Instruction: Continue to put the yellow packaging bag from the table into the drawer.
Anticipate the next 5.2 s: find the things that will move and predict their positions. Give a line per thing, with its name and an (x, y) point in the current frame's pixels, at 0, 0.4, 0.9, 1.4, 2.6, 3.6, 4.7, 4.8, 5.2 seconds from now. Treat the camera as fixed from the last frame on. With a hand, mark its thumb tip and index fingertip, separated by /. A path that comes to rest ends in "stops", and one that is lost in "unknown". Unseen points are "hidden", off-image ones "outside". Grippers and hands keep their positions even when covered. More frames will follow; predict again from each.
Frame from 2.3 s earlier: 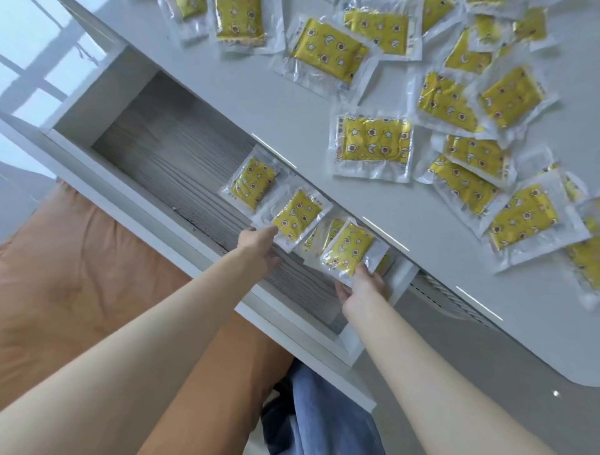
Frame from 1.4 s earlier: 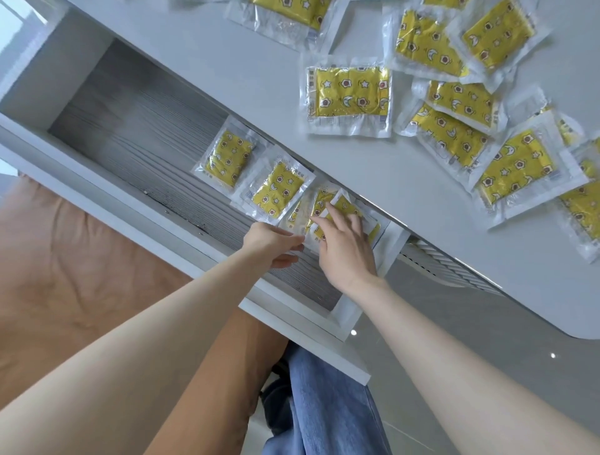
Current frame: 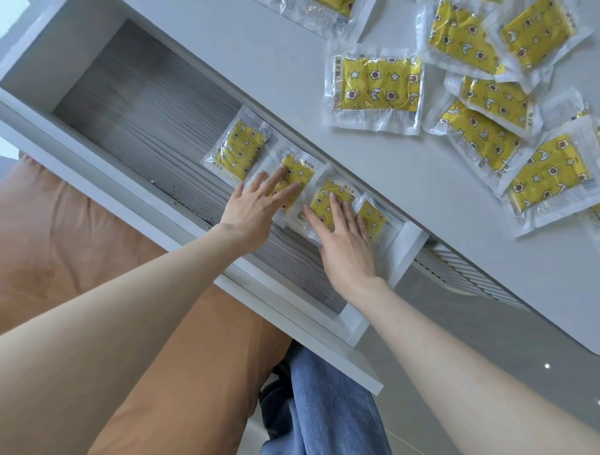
left hand: (264, 214)/(298, 173) (260, 211)/(280, 166) (302, 411)/(319, 176) unknown
right hand: (329, 245)/(309, 195) (325, 242)/(316, 195) outside unknown

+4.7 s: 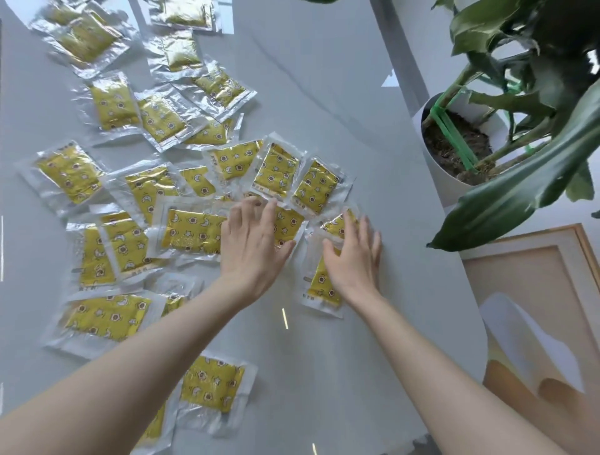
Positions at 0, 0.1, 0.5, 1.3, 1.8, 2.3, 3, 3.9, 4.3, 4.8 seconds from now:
yellow packet in clear wrapper: (284, 225) (284, 224) (285, 226) (272, 276) (241, 292) hidden hidden hidden outside outside
pair of yellow packets: (331, 265) (331, 265) (331, 274) (323, 315) (328, 346) outside hidden hidden outside outside
left hand: (295, 235)/(273, 193) (299, 235)/(264, 199) (294, 243)/(262, 208) (286, 295)/(244, 275) (254, 298)/(229, 290) unknown
right hand: (326, 238)/(347, 206) (320, 240)/(361, 209) (309, 252)/(364, 227) (321, 283)/(340, 281) (319, 306)/(341, 303) unknown

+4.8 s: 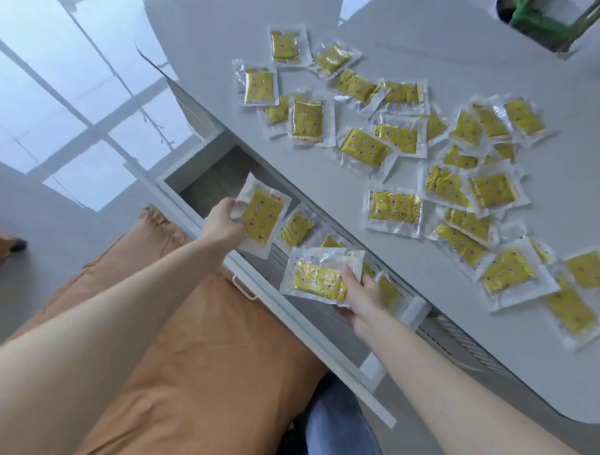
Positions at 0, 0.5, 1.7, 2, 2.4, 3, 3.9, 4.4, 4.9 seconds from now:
yellow packet in clear wrapper: (262, 215) (275, 209) (278, 193) hidden hidden hidden hidden hidden hidden
pair of yellow packets: (320, 279) (304, 253) (268, 218) (267, 208) (269, 208) (274, 211) stops
left hand: (236, 222)/(242, 205) (256, 208)/(256, 193) (265, 222)/(261, 224) (265, 207)/(250, 215) (256, 215)/(242, 213) (254, 216)/(242, 209) outside/(368, 420) unknown
right hand: (341, 266)/(335, 274) (311, 230)/(312, 228) (300, 228)/(298, 218) (297, 234)/(295, 217) (309, 237)/(288, 220) (303, 244)/(294, 226) outside unknown

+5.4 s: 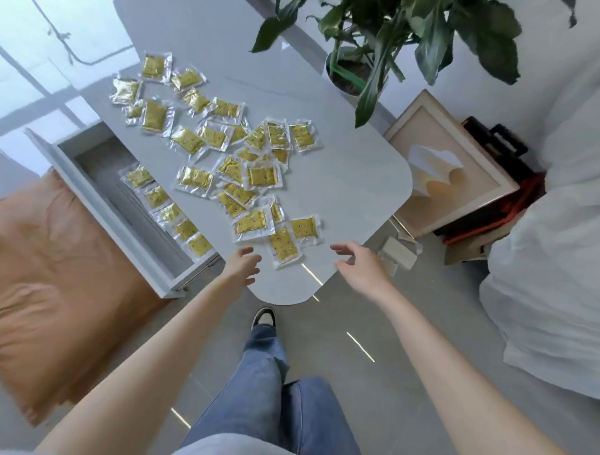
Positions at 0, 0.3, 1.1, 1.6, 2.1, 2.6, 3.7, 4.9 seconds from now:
yellow packet in clear wrapper: (283, 245) (283, 245) (283, 241) (286, 250) (254, 269) (237, 268) (219, 279) outside
yellow packet in clear wrapper: (304, 228) (304, 228) (299, 228) (309, 234) (266, 221) (259, 241) (256, 239) (163, 286)
yellow packet in clear wrapper: (251, 222) (251, 222) (251, 222) (251, 222) (251, 222) (244, 225) (238, 242) (118, 277)
left hand: (259, 258)/(253, 249) (267, 246)/(258, 243) (289, 238)/(263, 245) (293, 250)/(274, 255) (256, 268)/(250, 273) (237, 266)/(229, 272) (219, 277)/(210, 283) outside
right hand: (340, 257)/(331, 244) (327, 226)/(319, 217) (298, 229)/(290, 215) (309, 232)/(310, 225) (265, 220)/(262, 218) (261, 235)/(258, 228) (250, 241)/(252, 240) (145, 289)/(151, 281)

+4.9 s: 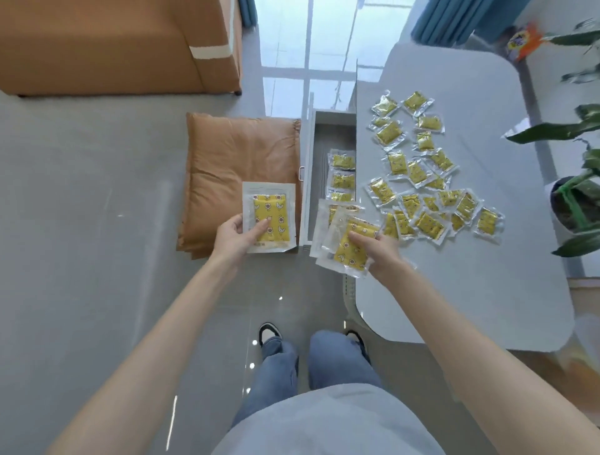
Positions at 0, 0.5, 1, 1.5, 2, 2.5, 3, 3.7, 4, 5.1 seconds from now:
yellow packet in clear wrapper: (270, 218) (269, 151) (283, 85) (327, 66) (376, 65) (345, 93) (341, 128) (346, 139) (345, 140) (336, 146)
yellow packet in clear wrapper: (354, 244) (336, 206) (336, 158) (359, 153) (379, 159) (347, 154) (337, 159) (346, 167) (349, 169) (352, 150)
yellow packet in clear wrapper: (337, 218) (330, 180) (333, 136) (366, 134) (385, 143) (348, 144) hidden hidden hidden hidden
left hand: (269, 221)/(264, 216) (266, 158)/(264, 153) (280, 91)/(281, 91) (324, 72)/(324, 74) (369, 69)/(368, 69) (342, 91)/(343, 93) (337, 129)/(338, 130) (350, 142)/(356, 137) (352, 140)/(357, 138) (342, 141)/(346, 141)
right hand: (345, 237)/(349, 235) (329, 197)/(337, 198) (332, 150)/(338, 151) (360, 141)/(364, 148) (382, 140)/(383, 159) (351, 141)/(355, 161) (342, 155)/(344, 167) (349, 162)/(359, 172) (351, 164)/(363, 171) (356, 151)/(355, 152)

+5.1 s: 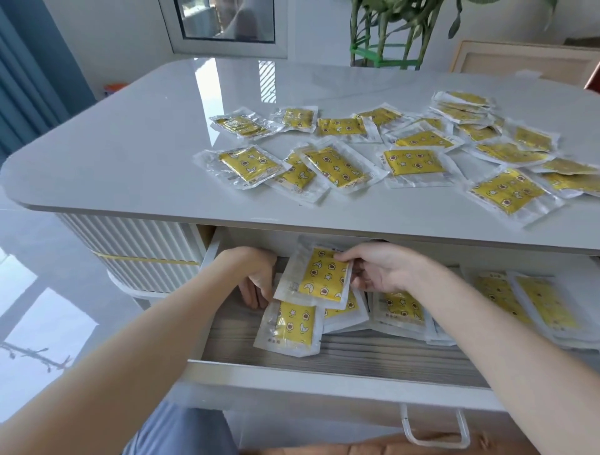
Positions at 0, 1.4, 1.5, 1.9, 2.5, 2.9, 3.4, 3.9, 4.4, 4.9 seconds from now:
yellow packet in clear wrapper: (294, 322) (236, 334) (235, 334) (244, 323) (255, 305) (256, 295) (258, 282) stops
yellow packet in clear wrapper: (323, 274) (293, 310) (294, 308) (293, 294) (292, 296) (291, 296) (293, 287) stops
yellow packet in clear wrapper: hidden (329, 281) (327, 281) (332, 290) (330, 294) (336, 293) (345, 294) (339, 293) stops
left hand: (271, 305)/(263, 300) (290, 358)/(288, 272) (297, 353)/(290, 270) (300, 333)/(286, 259) (242, 333)/(283, 270) (276, 323)/(304, 256) (337, 339)/(353, 267) (347, 334)/(357, 269) (349, 223)/(360, 199) (259, 154)/(240, 133)
right hand: (331, 264)/(337, 265) (304, 337)/(298, 278) (309, 332)/(305, 270) (327, 329)/(319, 266) (329, 326)/(312, 280) (358, 334)/(338, 262) (399, 342)/(378, 272) (404, 333)/(382, 277) (431, 208)/(415, 201) (302, 174)/(297, 153)

